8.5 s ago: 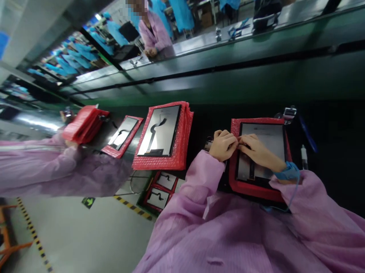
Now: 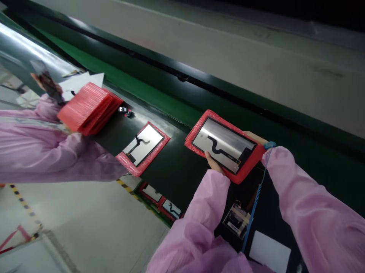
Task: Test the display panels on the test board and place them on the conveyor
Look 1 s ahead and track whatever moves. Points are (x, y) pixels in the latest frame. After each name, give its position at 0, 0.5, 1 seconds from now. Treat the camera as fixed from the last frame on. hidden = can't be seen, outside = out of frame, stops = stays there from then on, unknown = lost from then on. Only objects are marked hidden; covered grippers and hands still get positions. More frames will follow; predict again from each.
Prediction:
display panel on red bubble sleeve: (224, 144) (234, 119) (230, 117)
stack of display panels in red bubble sleeves: (224, 147) (234, 123) (230, 121)

